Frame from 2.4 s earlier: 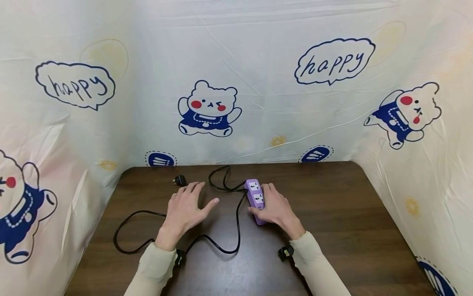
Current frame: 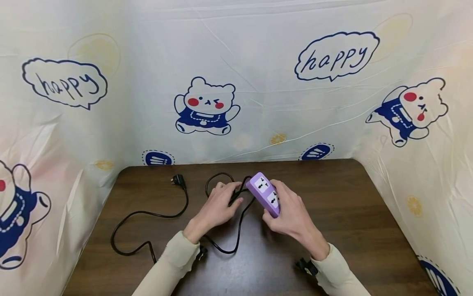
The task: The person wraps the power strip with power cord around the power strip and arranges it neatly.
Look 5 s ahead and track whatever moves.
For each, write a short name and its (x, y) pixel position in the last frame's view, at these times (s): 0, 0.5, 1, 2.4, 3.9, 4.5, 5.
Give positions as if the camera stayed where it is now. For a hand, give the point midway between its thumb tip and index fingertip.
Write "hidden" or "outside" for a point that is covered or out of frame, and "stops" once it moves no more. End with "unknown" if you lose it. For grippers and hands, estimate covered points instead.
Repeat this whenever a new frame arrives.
purple power strip with black cord: (265, 194) (274, 192) (284, 186) (276, 191) (258, 213) (256, 214) (257, 210)
left hand: (235, 192) (230, 204) (220, 205) (247, 230) (243, 194) (240, 195) (243, 202)
right hand: (260, 198) (268, 195) (278, 192) (269, 195) (255, 219) (251, 221) (252, 217)

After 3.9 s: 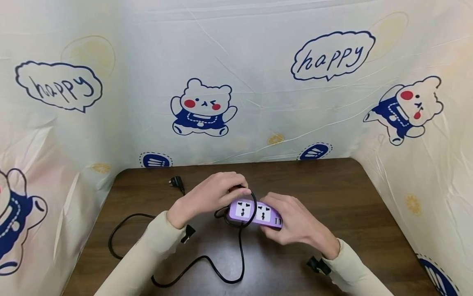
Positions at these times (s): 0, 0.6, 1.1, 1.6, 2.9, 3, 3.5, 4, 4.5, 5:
purple power strip with black cord: (256, 214) (254, 215) (255, 211) (260, 201) (270, 180) (270, 181) (265, 186) (260, 195) (255, 207) (251, 214)
left hand: (241, 195) (238, 196) (241, 203) (241, 204) (236, 223) (235, 225) (232, 230) (236, 221) (236, 216) (237, 206)
right hand: (253, 220) (249, 222) (250, 218) (254, 208) (263, 188) (263, 188) (259, 193) (254, 202) (249, 217) (246, 222)

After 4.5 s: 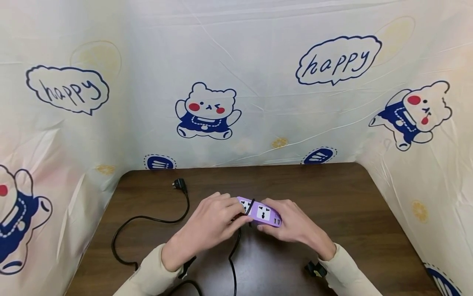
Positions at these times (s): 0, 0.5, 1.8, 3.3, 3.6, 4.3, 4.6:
purple power strip with black cord: (258, 211) (254, 218) (252, 227) (255, 210) (254, 208) (256, 208) (259, 203)
left hand: (240, 220) (240, 210) (240, 211) unknown
right hand: (252, 221) (249, 226) (249, 235) (248, 217) (248, 215) (250, 214) (252, 211)

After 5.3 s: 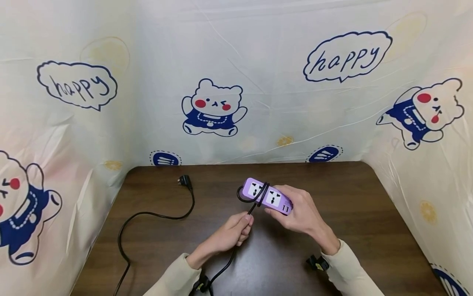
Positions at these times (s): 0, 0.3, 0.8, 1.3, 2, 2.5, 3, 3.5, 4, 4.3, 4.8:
purple power strip with black cord: (268, 196) (267, 196) (271, 194) (270, 196) (267, 204) (257, 212) (253, 217) (246, 225) (245, 232) (244, 234) (249, 228)
left hand: (244, 224) (242, 230) (238, 236) (234, 239) (232, 231) (229, 228) (234, 215) (234, 213) (231, 219) (229, 219) (237, 211)
right hand: (262, 202) (261, 204) (266, 200) (265, 200) (263, 209) (252, 217) (248, 221) (243, 227) (241, 235) (240, 237) (243, 230)

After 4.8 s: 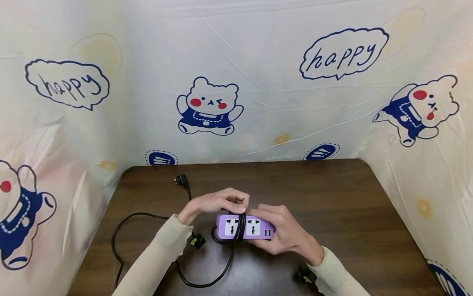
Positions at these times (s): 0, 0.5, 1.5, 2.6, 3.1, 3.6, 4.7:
purple power strip with black cord: (246, 228) (252, 221) (254, 209) (252, 211) (251, 211) (251, 221) (259, 205)
left hand: (235, 211) (240, 204) (241, 208) (235, 244) (241, 221) (235, 215) unknown
right hand: (240, 230) (245, 224) (247, 213) (250, 212) (248, 214) (244, 226) (253, 210)

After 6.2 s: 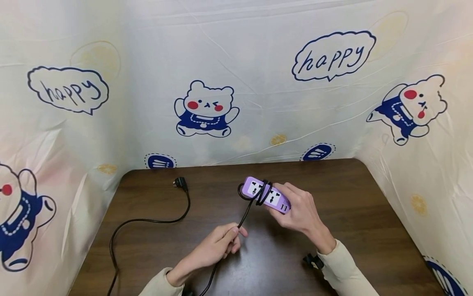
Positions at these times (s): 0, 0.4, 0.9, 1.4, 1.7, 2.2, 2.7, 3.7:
purple power strip with black cord: (267, 194) (269, 192) (264, 200) (257, 210) (254, 215) (248, 225) (245, 234) (248, 221)
left hand: (237, 233) (235, 233) (233, 234) (231, 226) (232, 221) (231, 224) (231, 227) (234, 209)
right hand: (264, 198) (267, 197) (260, 204) (253, 215) (250, 221) (243, 229) (240, 235) (244, 222)

